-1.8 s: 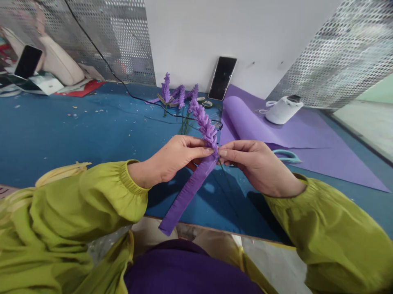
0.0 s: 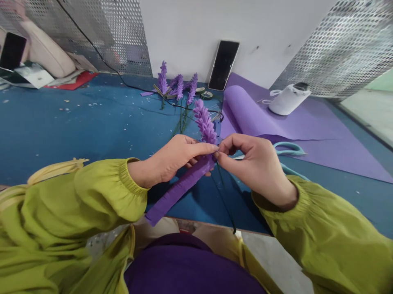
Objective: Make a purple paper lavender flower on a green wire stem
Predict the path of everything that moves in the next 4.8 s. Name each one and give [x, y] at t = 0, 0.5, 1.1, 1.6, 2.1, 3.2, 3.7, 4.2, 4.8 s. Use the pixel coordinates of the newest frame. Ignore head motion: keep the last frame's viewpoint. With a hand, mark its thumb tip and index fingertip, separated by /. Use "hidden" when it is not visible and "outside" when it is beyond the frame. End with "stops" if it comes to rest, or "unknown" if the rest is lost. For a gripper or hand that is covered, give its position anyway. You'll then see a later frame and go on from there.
purple paper lavender flower with strip on green wire stem: [211, 143] [210, 145] [212, 148] [212, 148] [214, 151] [208, 149] stops
left hand: [220, 150]/[214, 162] [212, 149]/[209, 160] [214, 152]/[212, 164] [215, 153]/[213, 168] [214, 161]/[216, 165] [213, 152]/[207, 162] [214, 154]/[212, 165] [212, 154]/[209, 164] [215, 154]/[205, 168]
right hand: [217, 154]/[221, 158] [218, 146]/[217, 151] [213, 157]/[215, 159] [215, 156]/[217, 159] [217, 154]/[219, 157] [218, 153]/[216, 158] [215, 160]/[216, 162] [213, 156]/[216, 161] [212, 160]/[215, 162]

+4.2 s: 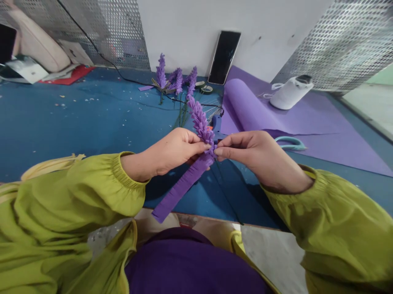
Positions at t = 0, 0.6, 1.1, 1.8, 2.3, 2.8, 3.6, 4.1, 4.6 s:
right hand: [213, 151]/[216, 156] [212, 154]/[215, 157] [212, 152]/[215, 156] [211, 148]/[213, 152] [213, 147]/[215, 151] [214, 149]/[217, 152] [212, 146]/[217, 148] [216, 151]/[215, 158] [214, 149]/[217, 154]

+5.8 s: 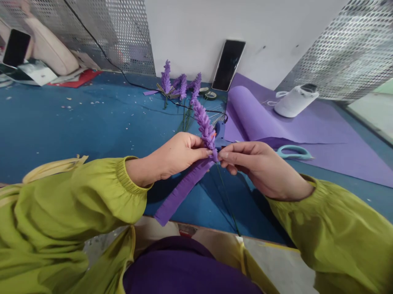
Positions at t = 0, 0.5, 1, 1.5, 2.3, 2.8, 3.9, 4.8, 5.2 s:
left hand: [216, 155]/[215, 161] [221, 153]/[222, 153] [223, 152]/[223, 153] [220, 156]/[218, 157] [222, 158]/[222, 155] [218, 139]/[214, 143] [215, 139]/[211, 144] [221, 141]/[215, 150] [221, 151]/[216, 152]
right hand: [218, 156]/[219, 161] [216, 157]/[218, 162] [216, 159]/[225, 163] [216, 160]/[220, 162] [216, 162]/[222, 165] [214, 162]/[217, 164] [235, 148]/[229, 148] [215, 157]/[218, 163] [217, 153]/[221, 164]

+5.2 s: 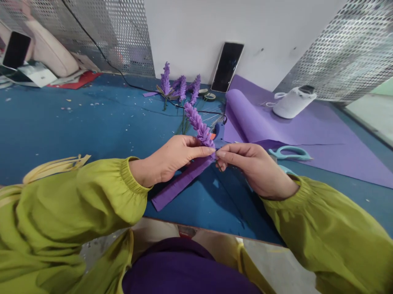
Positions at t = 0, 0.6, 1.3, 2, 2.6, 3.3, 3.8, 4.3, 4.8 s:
purple paper lavender flower with strip on green wire stem: [210, 145] [203, 141] [204, 133] [177, 110] [183, 122] [186, 124] stops
blue hot glue gun: [217, 139] [217, 139] [223, 149] [237, 126] [220, 150] [223, 150] [223, 153] [224, 157] [220, 160]
left hand: [220, 152]/[215, 153] [213, 144]/[209, 145] [218, 142]/[210, 142] [188, 112]/[185, 117] [191, 125]/[190, 126] [194, 128]/[194, 129] stops
right hand: [216, 154]/[220, 165] [234, 135]/[227, 133] [230, 144]/[213, 140] [233, 140]/[231, 131] [220, 165]/[227, 155] [218, 165]/[230, 157] [218, 167]/[230, 160] [218, 170]/[230, 163] [216, 170]/[228, 166]

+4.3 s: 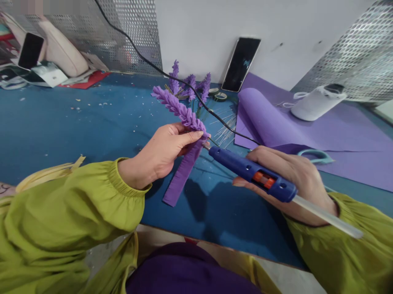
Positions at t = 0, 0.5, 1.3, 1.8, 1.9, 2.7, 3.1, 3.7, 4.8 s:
purple paper lavender flower with strip on green wire stem: [200, 128] [200, 128] [200, 129] [200, 128] [200, 128] [201, 128] [201, 129] [202, 135] [164, 153]
blue hot glue gun: [252, 173] [247, 176] [244, 179] [243, 181] [246, 180] [244, 183] [255, 171] [272, 138] [203, 162]
left hand: [207, 133]/[207, 133] [207, 133]/[206, 133] [208, 132]/[207, 133] [208, 133]/[208, 133] [208, 132]/[208, 132] [207, 133]/[208, 133] [209, 134]/[208, 134] [210, 138]/[206, 138] [168, 159]/[167, 154]
right hand: [234, 181]/[248, 172] [232, 181]/[246, 175] [230, 185]/[245, 179] [230, 187]/[245, 179] [230, 187]/[245, 179] [230, 191]/[251, 185] [235, 178]/[253, 172] [257, 154]/[256, 140] [265, 219]/[244, 211]

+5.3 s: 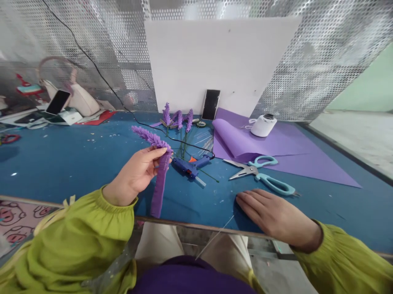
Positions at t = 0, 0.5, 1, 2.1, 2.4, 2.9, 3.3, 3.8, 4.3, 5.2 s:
purple paper lavender flower with strip on green wire stem: [166, 149] [175, 141] [174, 143] [211, 142] [212, 148] [215, 149] [215, 150] [213, 152] stops
left hand: [168, 151]/[169, 149] [178, 143]/[179, 143] [176, 143]/[177, 144] [217, 147]/[213, 145] [219, 152]/[216, 152] [215, 153]/[215, 155] [215, 155]/[214, 160] [217, 155]/[214, 163] [215, 155]/[212, 160] [215, 157]/[209, 168]
right hand: [247, 208]/[236, 202] [267, 238]/[246, 225] [264, 187]/[260, 187] [216, 147]/[216, 150] [216, 153]/[218, 157] [218, 153]/[220, 156] [218, 154]/[221, 157] [221, 158]/[220, 162] [218, 162]/[216, 165] [214, 160]/[216, 162]

